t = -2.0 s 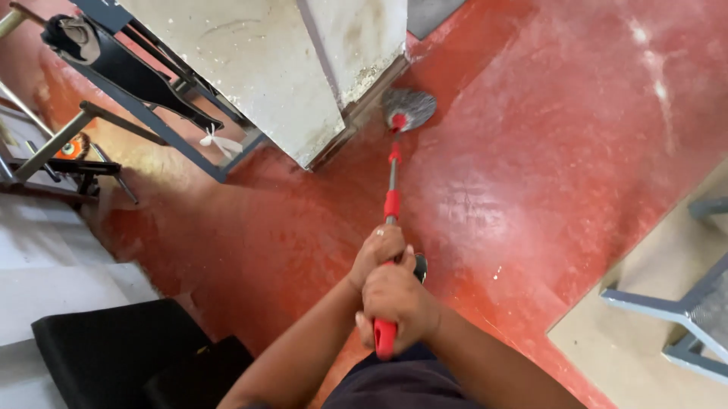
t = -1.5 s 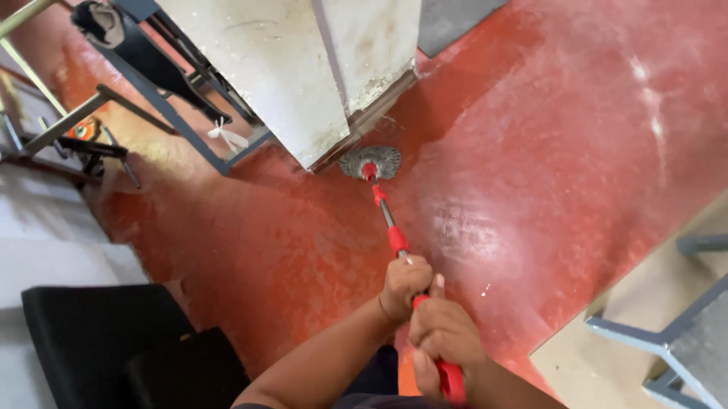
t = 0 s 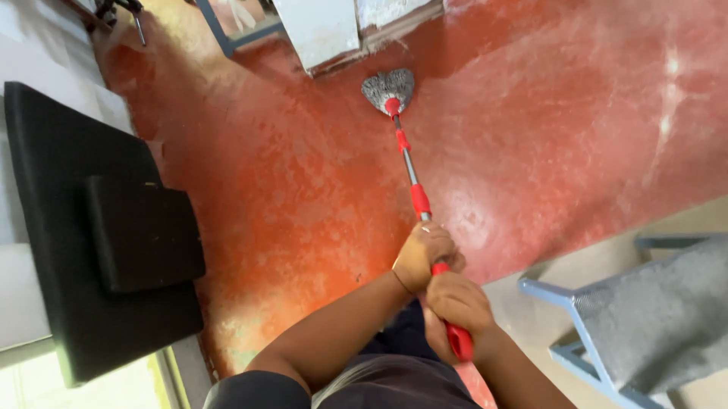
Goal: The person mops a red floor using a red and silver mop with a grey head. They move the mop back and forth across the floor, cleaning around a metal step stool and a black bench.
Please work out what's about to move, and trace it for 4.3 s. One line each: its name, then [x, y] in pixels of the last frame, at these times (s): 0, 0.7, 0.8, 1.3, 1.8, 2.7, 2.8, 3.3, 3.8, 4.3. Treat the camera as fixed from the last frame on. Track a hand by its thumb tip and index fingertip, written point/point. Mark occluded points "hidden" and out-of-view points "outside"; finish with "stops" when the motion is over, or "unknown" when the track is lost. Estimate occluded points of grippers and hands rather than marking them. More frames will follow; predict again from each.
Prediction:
red and silver mop with grey head: [419, 199] [408, 214] [403, 211] [423, 296] [410, 292] [422, 310] [423, 320] [401, 406] outside [420, 365]
left hand: [458, 253]/[446, 261] [430, 256]/[420, 265] [429, 256]/[418, 259] [490, 368]/[460, 357] [435, 335]/[421, 346] [423, 363]/[409, 363] [433, 369]/[414, 376] outside outside [415, 403]/outside
right hand: [428, 307]/[434, 318] [405, 304]/[414, 314] [399, 298]/[408, 307] outside outside outside outside outside outside outside

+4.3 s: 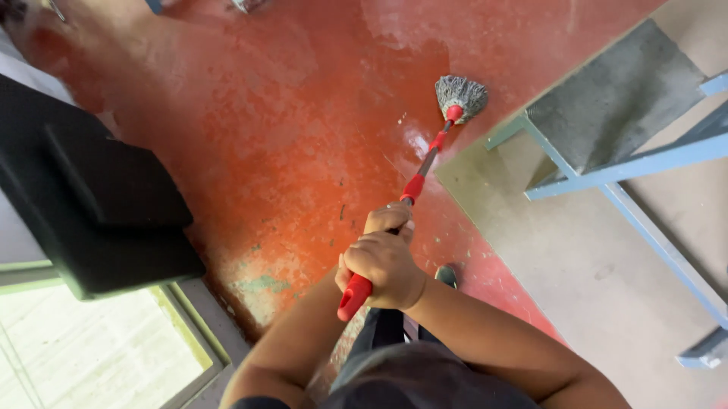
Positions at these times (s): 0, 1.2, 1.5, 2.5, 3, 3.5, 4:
red and silver mop with grey head: [414, 187] [508, 180] [506, 181] [409, 302] [394, 323] [365, 298] [227, 396]
left hand: [416, 226]/[403, 239] [502, 237]/[490, 234] [497, 236]/[487, 235] [412, 347]/[385, 334] [396, 375]/[377, 348] [371, 349]/[357, 335] outside
right hand: [335, 270]/[355, 280] [472, 234]/[480, 247] [453, 230]/[461, 246] [307, 388]/[305, 391] outside [269, 387]/[268, 384] outside

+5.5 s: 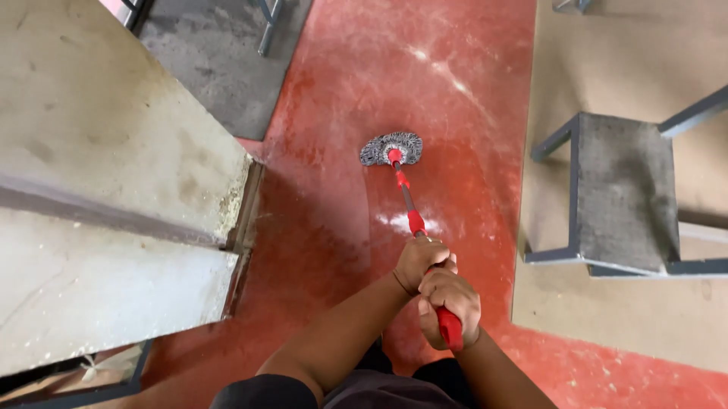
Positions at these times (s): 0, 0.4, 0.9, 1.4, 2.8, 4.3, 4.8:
red and silver mop with grey head: [415, 222] [377, 39] outside [382, 33] [346, 144] [334, 362] [321, 172]
left hand: [449, 251]/[430, 263] [409, 81]/[399, 91] outside/[419, 10] [362, 45]/[366, 42] [315, 107]/[328, 115] [334, 304]/[332, 307] [287, 126]/[299, 128]
right hand: [424, 297]/[435, 306] [384, 81]/[396, 102] outside [410, 51]/[430, 36] [362, 30]/[355, 36] [368, 269]/[360, 276] [323, 59]/[322, 70]

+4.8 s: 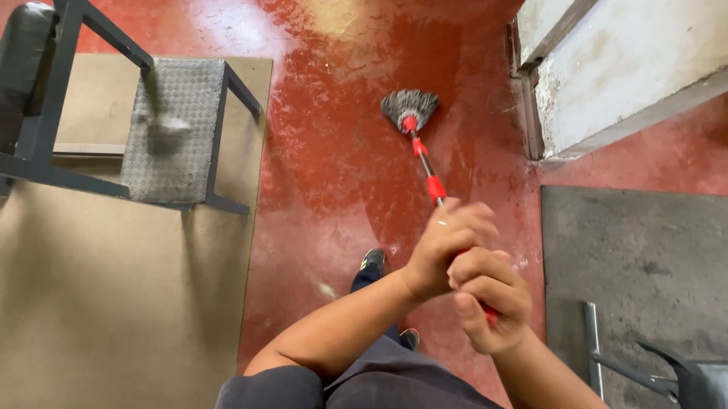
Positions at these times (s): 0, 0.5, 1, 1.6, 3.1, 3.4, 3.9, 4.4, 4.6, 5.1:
red and silver mop with grey head: [435, 189] [413, 126] [414, 142] [460, 85] [472, 209] [488, 159] [487, 149] [477, 163] [487, 151] [501, 222]
left hand: [485, 250]/[473, 254] [436, 184]/[423, 179] [445, 209]/[422, 218] [443, 170]/[462, 137] [482, 267]/[459, 271] [477, 225]/[479, 213] [484, 210]/[480, 205] [476, 226]/[465, 233] [477, 220]/[475, 212] [520, 292]/[484, 284]
right hand: [454, 303]/[455, 305] [408, 200]/[412, 214] [374, 207]/[387, 234] [436, 147]/[440, 150] [441, 284]/[441, 306] [455, 218]/[456, 236] [451, 211]/[451, 215] [446, 229]/[444, 250] [450, 212]/[450, 225] [468, 294]/[467, 327]

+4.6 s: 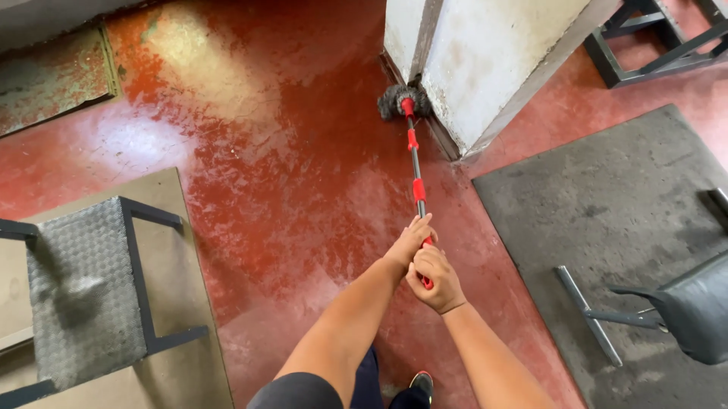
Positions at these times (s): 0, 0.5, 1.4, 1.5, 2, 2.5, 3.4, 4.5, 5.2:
red and silver mop with grey head: [419, 190] [463, 267] [454, 246] [444, 223] [454, 248] [441, 240] [395, 228] [335, 154] [400, 367]
left hand: [440, 249]/[435, 243] [512, 319]/[477, 326] [487, 296]/[470, 305] [469, 280]/[454, 283] [492, 300]/[470, 311] [469, 296]/[453, 302] [430, 280]/[422, 286] [359, 208]/[360, 201] [520, 406]/[501, 408]
right hand: [413, 265]/[419, 277] [469, 366]/[485, 400] [472, 339]/[480, 357] [449, 313]/[453, 327] [474, 345]/[478, 363] [446, 340]/[462, 361] [409, 328]/[418, 338] [332, 223]/[341, 220] outside

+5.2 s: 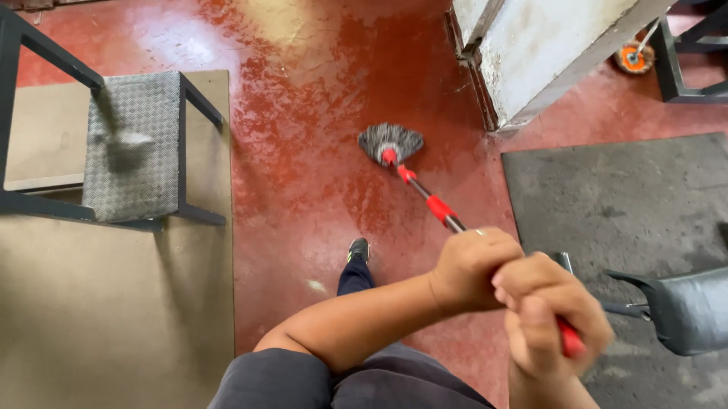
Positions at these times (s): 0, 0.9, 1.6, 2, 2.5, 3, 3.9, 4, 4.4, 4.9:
red and silver mop with grey head: [439, 208] [395, 76] [417, 160] [451, 270] [403, 154] [367, 92] [380, 263] [366, 209] [339, 107] [318, 102]
left hand: [525, 267]/[508, 268] [407, 137]/[411, 127] [455, 219]/[453, 212] [528, 333]/[519, 318] [459, 205]/[448, 213] [386, 147]/[387, 144] [442, 288]/[424, 309] [420, 243]/[407, 264] [363, 168]/[368, 162] [382, 140]/[374, 156]
right hand: [527, 294]/[524, 311] [390, 128]/[399, 133] [411, 252]/[422, 253] [568, 401]/[552, 407] [443, 221]/[454, 241] [358, 156]/[370, 161] [428, 367]/[445, 383] [398, 298]/[417, 315] [338, 168]/[349, 179] [341, 168]/[366, 182]

